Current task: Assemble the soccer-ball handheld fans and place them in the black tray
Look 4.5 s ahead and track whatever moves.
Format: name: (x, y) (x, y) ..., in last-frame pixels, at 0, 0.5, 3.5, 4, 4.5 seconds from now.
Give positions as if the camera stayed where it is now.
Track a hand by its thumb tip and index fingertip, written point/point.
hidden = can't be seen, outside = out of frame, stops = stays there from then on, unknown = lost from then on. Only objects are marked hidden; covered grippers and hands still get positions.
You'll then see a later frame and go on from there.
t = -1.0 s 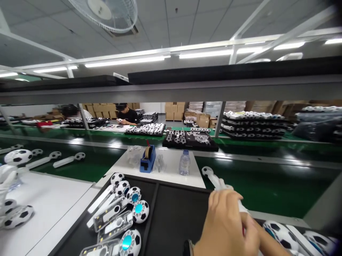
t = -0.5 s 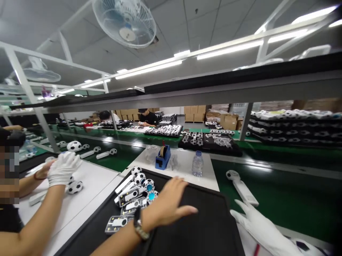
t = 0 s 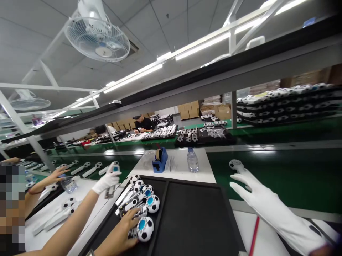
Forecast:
soccer-ball handheld fan: (136, 230) (138, 225) hidden (236, 174) (236, 174)
soccer-ball handheld fan: (144, 208) (144, 205) (198, 174) (214, 172) (226, 170)
left hand: (134, 242)/(143, 224) (140, 243)/(143, 222) (209, 181)/(207, 170) (206, 168)/(202, 165) (194, 181)/(186, 168)
right hand: (232, 182)/(230, 177) (225, 188)/(223, 183) unknown

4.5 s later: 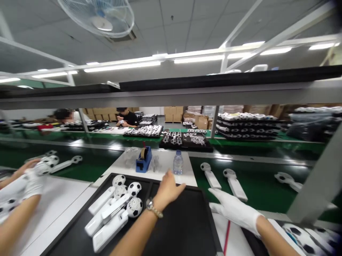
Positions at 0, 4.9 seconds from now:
left hand: (185, 185)/(176, 170) (122, 222)/(118, 202)
right hand: (211, 204)/(208, 190) (212, 193)/(210, 184)

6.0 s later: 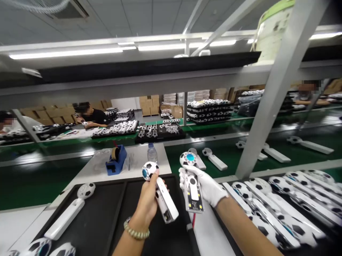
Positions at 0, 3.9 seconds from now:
soccer-ball handheld fan: (191, 181) (212, 163)
soccer-ball handheld fan: (160, 192) (195, 165)
left hand: (161, 171)/(163, 179) outside
right hand: (184, 165)/(183, 171) (175, 188)/(170, 187)

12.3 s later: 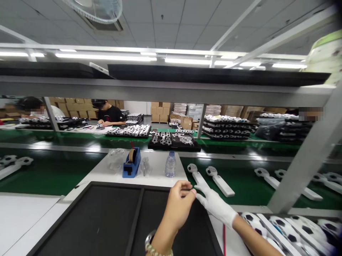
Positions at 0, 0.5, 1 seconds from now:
left hand: (196, 190)/(193, 186) (215, 225)/(212, 213) (206, 214)/(201, 198)

